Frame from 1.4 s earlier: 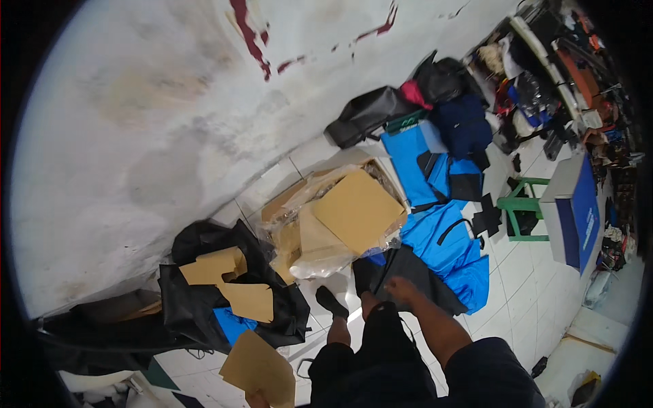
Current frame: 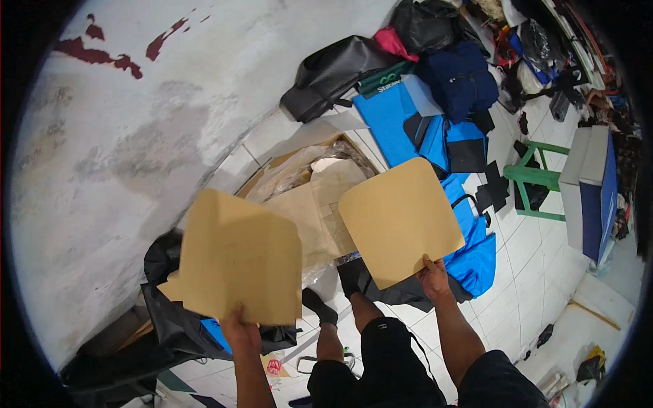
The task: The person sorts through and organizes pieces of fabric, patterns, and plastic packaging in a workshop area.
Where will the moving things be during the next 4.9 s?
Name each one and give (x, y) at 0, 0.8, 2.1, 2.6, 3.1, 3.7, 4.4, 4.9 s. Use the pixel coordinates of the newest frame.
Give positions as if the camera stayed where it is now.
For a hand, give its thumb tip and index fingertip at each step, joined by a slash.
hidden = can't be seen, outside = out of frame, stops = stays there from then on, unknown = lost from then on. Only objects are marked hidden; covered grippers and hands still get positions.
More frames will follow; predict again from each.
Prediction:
tan cardboard pattern with rounded corners: (401, 221) (405, 258) outside outside outside outside (496, 403) (506, 393)
tan rectangular cardboard pattern sheets: (242, 259) (298, 150) hidden hidden hidden hidden hidden hidden
left hand: (238, 304)/(230, 289) (280, 168)/(275, 161) outside outside outside outside (499, 397)/(501, 395) (507, 391)/(509, 387)
right hand: (425, 253)/(426, 247) (427, 289)/(429, 284) outside outside outside outside outside outside

